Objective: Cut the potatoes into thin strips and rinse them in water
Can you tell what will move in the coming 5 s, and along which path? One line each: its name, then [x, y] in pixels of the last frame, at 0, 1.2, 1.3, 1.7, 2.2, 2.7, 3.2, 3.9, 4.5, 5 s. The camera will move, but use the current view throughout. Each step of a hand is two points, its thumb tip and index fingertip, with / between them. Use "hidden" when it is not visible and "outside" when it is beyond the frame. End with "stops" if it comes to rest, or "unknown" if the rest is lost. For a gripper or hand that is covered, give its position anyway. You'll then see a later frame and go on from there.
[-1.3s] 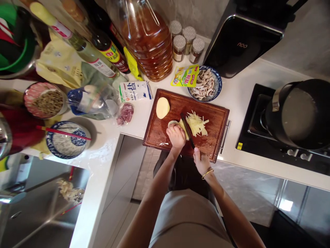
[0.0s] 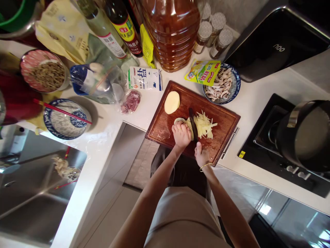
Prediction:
black kitchen knife: [194, 127] [196, 130] [197, 130] [196, 133] [197, 133] [195, 134] [195, 133] [194, 131] [192, 128] [195, 130]
right hand: [199, 143]/[196, 155] [203, 146]/[199, 159] [204, 148]/[201, 161] [204, 152]/[201, 165] [206, 153]/[203, 166] [203, 153]/[201, 166] unknown

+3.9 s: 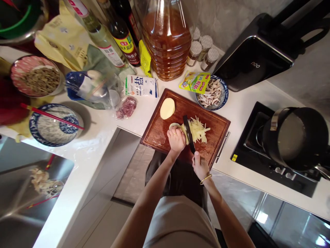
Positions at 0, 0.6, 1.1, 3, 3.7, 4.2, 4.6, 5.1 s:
black kitchen knife: [189, 135] [187, 132] [190, 134] hidden [188, 135] [186, 135] [193, 141] [202, 149]
left hand: [183, 133]/[181, 130] [183, 133]/[181, 131] [183, 133]/[181, 130] [183, 133]/[181, 131] [183, 133]/[181, 130] [182, 133]/[181, 131] [182, 132]/[180, 131] [202, 143]/[195, 140]

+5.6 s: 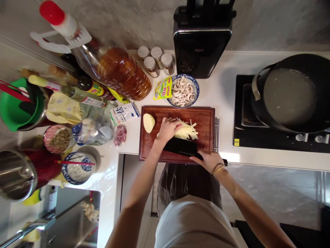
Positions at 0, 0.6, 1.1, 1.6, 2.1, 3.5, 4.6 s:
black kitchen knife: [187, 148] [199, 148] [189, 141] [189, 143] hidden [170, 140] [174, 139]
left hand: [182, 126]/[180, 127] [173, 127]/[175, 124] [147, 149]/[147, 150] [121, 170]/[123, 166] [115, 179]/[122, 186] [169, 140]/[168, 140] [169, 139]/[168, 139]
right hand: [192, 157]/[199, 155] [211, 165]/[213, 170] [198, 158]/[198, 168] [195, 160]/[194, 167] unknown

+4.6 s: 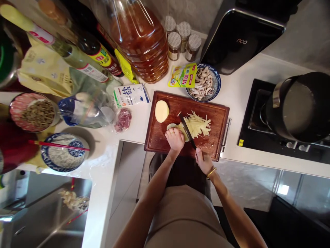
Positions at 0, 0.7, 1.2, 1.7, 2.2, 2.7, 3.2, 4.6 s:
right hand: [198, 149]/[197, 162] [198, 149]/[199, 163] [197, 150]/[197, 163] [192, 145]/[192, 156] [197, 148]/[197, 161] [198, 149]/[199, 163] [197, 147]/[196, 159] [197, 148]/[197, 162]

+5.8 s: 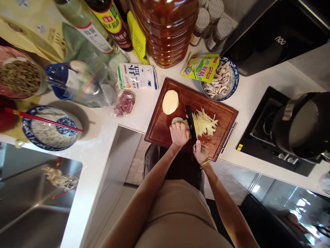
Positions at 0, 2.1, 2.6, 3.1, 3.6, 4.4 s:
right hand: [198, 140]/[195, 152] [196, 143]/[194, 154] [199, 145]/[197, 158] [197, 144]/[196, 158] [199, 144]/[197, 157] [199, 148]/[197, 161]

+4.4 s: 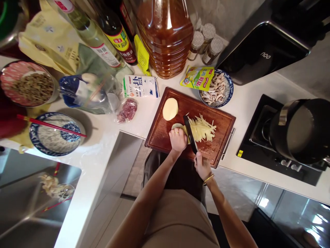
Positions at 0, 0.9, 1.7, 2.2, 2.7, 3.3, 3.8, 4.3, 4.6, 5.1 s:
right hand: [198, 153]/[197, 167] [195, 149]/[193, 160] unknown

